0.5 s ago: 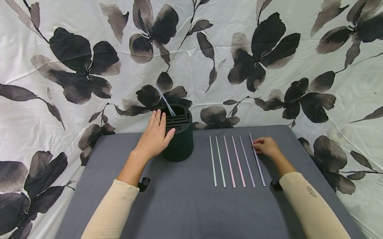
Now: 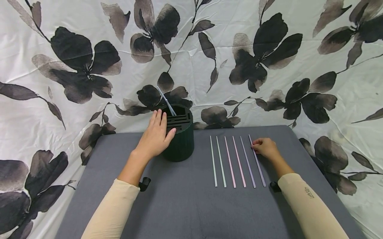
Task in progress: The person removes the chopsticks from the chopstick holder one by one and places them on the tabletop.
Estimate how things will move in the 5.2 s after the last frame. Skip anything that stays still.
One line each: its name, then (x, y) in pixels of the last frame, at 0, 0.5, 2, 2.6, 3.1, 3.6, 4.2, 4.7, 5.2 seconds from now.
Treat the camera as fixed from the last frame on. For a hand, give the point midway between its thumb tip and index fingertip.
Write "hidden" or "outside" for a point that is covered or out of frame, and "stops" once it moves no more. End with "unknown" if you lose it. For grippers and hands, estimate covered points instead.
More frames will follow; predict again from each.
light blue straw-like chopstick: (167, 101) (167, 101) (167, 101) (167, 101) (166, 100) (175, 99) (193, 83) (220, 80) (241, 105)
right hand: (257, 146) (258, 145) (202, 112) (177, 111) (172, 109) (177, 98) (198, 77) (225, 71) (247, 95)

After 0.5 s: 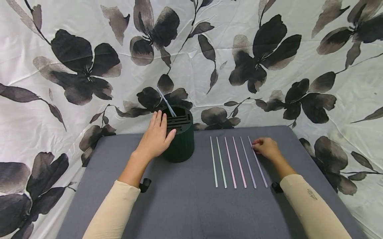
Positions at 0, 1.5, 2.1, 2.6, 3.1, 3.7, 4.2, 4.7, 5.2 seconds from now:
light blue straw-like chopstick: (168, 102) (168, 102) (168, 102) (166, 101) (175, 100) (192, 85) (219, 81) (241, 106) (259, 128)
right hand: (258, 145) (202, 114) (177, 113) (173, 110) (177, 100) (198, 79) (225, 73) (247, 96) (263, 116)

